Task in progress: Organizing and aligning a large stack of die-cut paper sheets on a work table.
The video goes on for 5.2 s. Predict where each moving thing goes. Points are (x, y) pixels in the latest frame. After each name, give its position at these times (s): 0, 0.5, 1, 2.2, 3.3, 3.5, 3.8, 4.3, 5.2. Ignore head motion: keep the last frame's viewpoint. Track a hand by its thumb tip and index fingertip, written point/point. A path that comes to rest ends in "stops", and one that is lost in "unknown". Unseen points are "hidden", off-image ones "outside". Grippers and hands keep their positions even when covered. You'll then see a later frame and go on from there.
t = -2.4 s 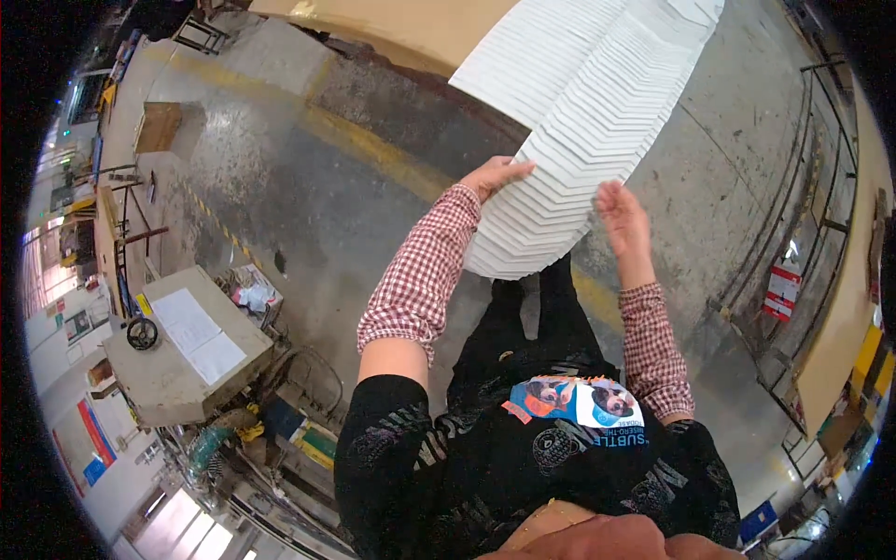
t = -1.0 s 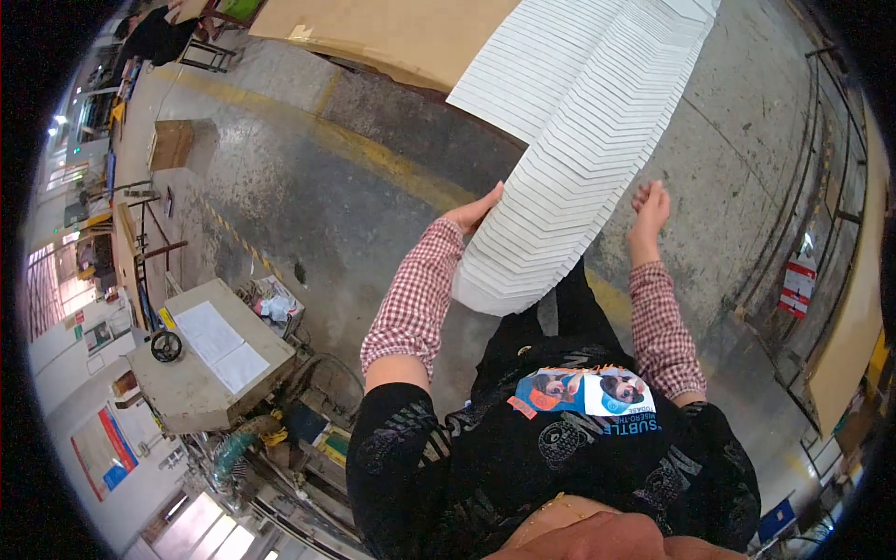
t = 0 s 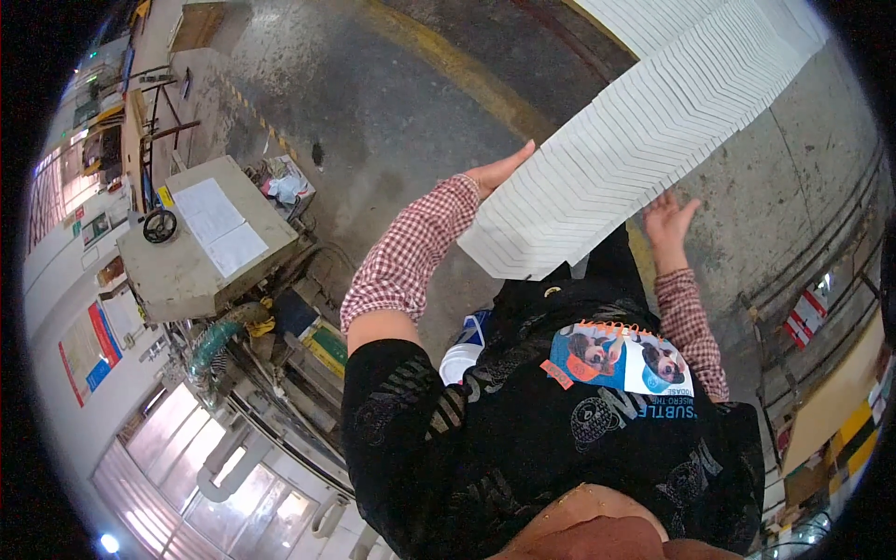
fanned stack of white die-cut sheets: (651, 140) (652, 129) (659, 125) (689, 97) (746, 39) (752, 43) (742, 54) (730, 52) (723, 58)
left hand: (539, 141)/(557, 163) (543, 140)/(568, 161) (530, 153)/(555, 171) (531, 148)/(539, 154) (658, 29)/(653, 32) (666, 20)/(668, 28) (660, 44)/(657, 47) (658, 47)/(651, 52) outside
right hand: (703, 196)/(666, 181) (706, 182)/(671, 164) (624, 233)/(607, 226) (649, 220)/(637, 213) (741, 94)/(713, 87) (750, 90)/(730, 84) (735, 90)/(730, 99) (727, 93)/(726, 108) (772, 103)/(749, 105)

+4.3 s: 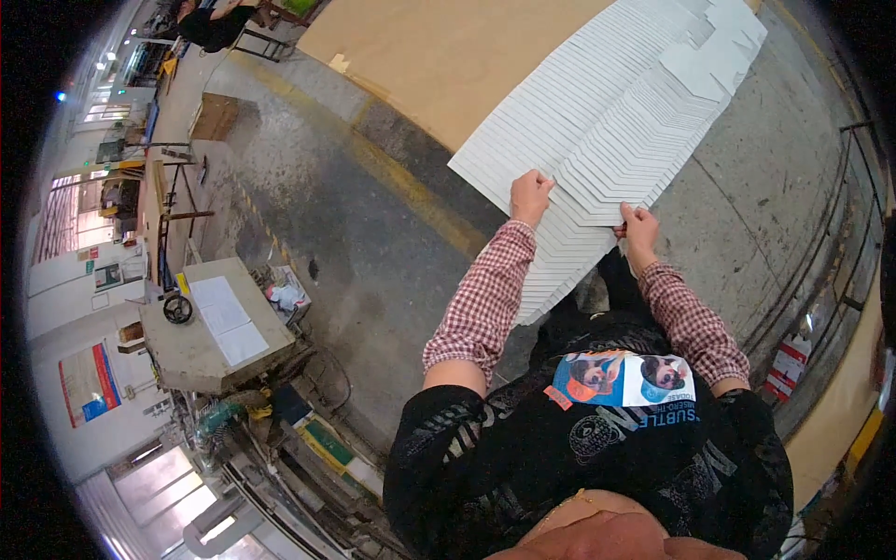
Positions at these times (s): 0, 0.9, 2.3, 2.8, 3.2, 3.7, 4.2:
fanned stack of white die-cut sheets: (623, 161) (623, 166) (618, 180) (601, 191) (594, 195) (614, 203) (572, 237)
left hand: (551, 182)/(546, 188) (486, 115)/(484, 114) (538, 293)/(533, 283) (547, 305)/(543, 296) (517, 329)/(511, 322) (482, 242)/(499, 243) (480, 247)/(497, 258)
right hand: (623, 203)/(625, 218) (677, 193)/(660, 200) (585, 129)/(576, 136) (582, 134)/(579, 141) (577, 131)/(575, 135) (647, 289)/(639, 289) (579, 313)/(551, 314)

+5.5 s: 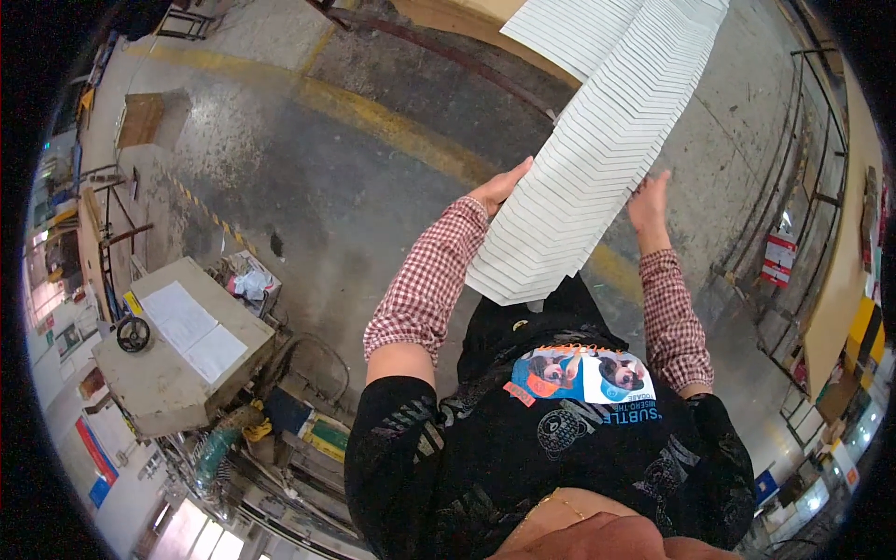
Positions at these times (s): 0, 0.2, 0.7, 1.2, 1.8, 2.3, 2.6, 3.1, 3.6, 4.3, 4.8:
fanned stack of white die-cut sheets: (612, 133) (601, 135) (585, 129) (586, 134) (597, 102) (595, 98) (594, 106) (575, 133) (584, 122) (584, 90) (618, 51)
left hand: (531, 160)/(546, 176) (524, 158)/(542, 172) (524, 147)/(539, 164) (522, 197)/(525, 199) (523, 205)/(523, 193) (521, 203)/(522, 189) (525, 207)/(525, 193) (504, 154)/(520, 177) (524, 145)/(543, 164) (496, 156)/(504, 175) (616, 99)/(608, 92)
right hand: (665, 171)/(639, 168) (665, 163)/(641, 162) (668, 161)/(643, 154) (602, 221)/(588, 215) (587, 199)/(579, 204) (583, 201)/(581, 211) (582, 203)/(580, 214) (620, 192)/(614, 194) (658, 154)/(626, 138) (658, 132)/(629, 128) (686, 159)/(666, 159)

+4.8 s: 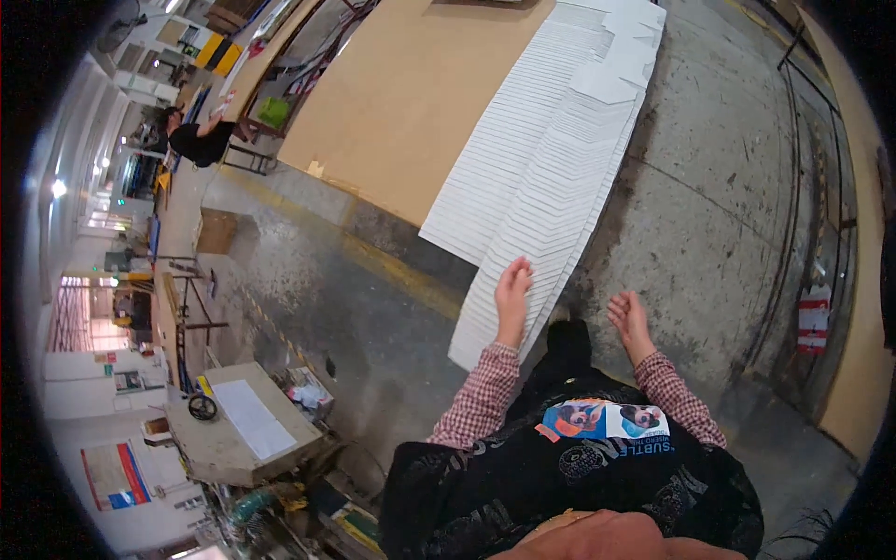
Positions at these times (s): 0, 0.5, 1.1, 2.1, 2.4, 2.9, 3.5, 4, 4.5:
fanned stack of white die-cut sheets: (567, 189) (567, 189) (579, 187) (580, 174) (581, 177) (576, 185) (575, 181) stops
left hand: (518, 270)/(519, 260) (544, 208)/(542, 206) (527, 195)/(528, 207) (533, 198)/(540, 205) (531, 190)/(533, 198) (532, 193)/(531, 200) (531, 184)/(531, 193) (529, 187)/(526, 191) (535, 175)/(530, 173)
right hand: (633, 289)/(620, 291) (607, 198)/(598, 203) (591, 205)/(590, 215) (597, 197)/(592, 210) (598, 198)/(595, 208) (598, 198)/(596, 212) (594, 193)/(592, 204) (599, 192)/(600, 203) (601, 182)/(597, 194)

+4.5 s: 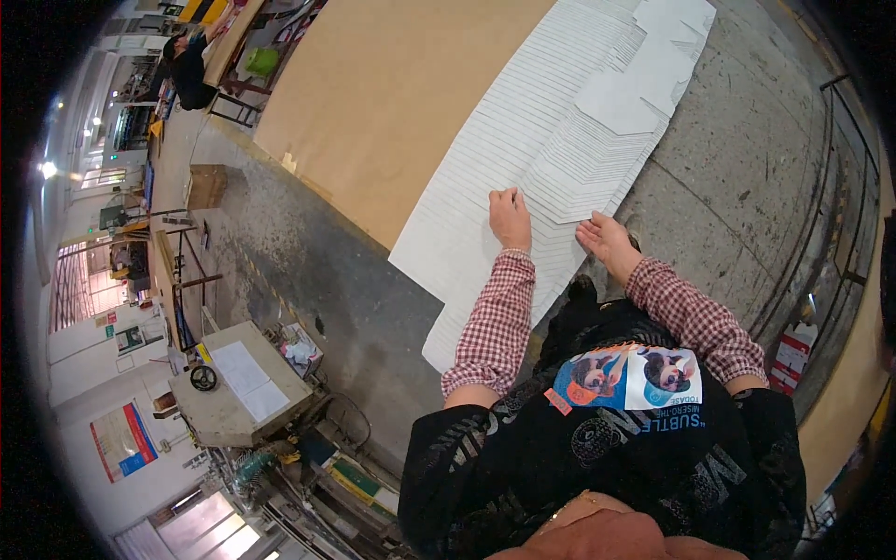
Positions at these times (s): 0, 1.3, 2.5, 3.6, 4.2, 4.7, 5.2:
fanned stack of white die-cut sheets: (577, 182) (573, 181) (581, 176) (581, 175) (588, 163) stops
left hand: (521, 195)/(515, 190) (519, 198)/(510, 204) (528, 199)/(523, 189) (535, 216)/(533, 192) (549, 210)/(543, 185) unknown
right hand: (593, 210)/(587, 219) (590, 209)/(587, 222) (595, 198)/(589, 209) (591, 207)/(587, 219) (590, 195)/(588, 202) (590, 180)/(588, 191) (596, 193)/(593, 203)

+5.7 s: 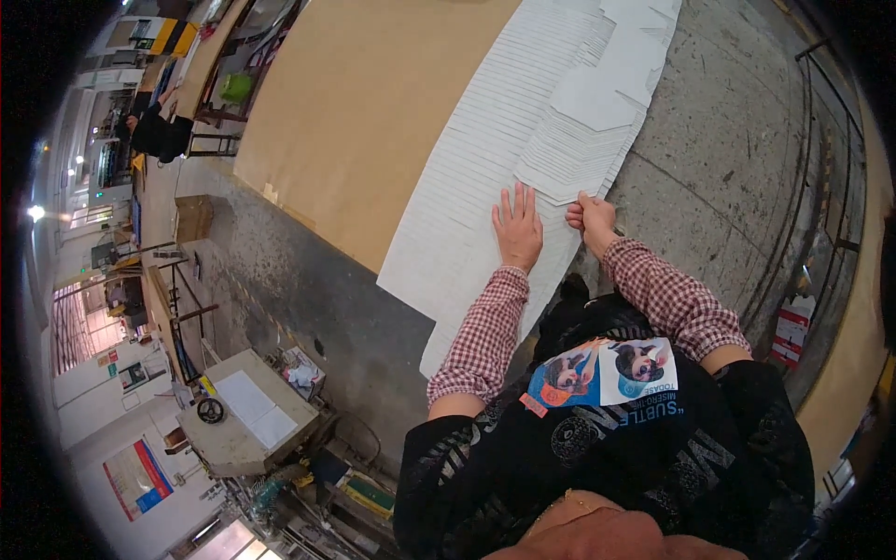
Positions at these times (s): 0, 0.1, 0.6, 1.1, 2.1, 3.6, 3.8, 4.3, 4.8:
right hand: (582, 191)/(577, 202) (580, 191)/(576, 203) (577, 197)/(570, 206) (579, 195)/(575, 207) (586, 181)/(583, 194) (590, 180)/(585, 192) (588, 179)/(582, 191) (618, 178)/(610, 186) (638, 172)/(617, 188)

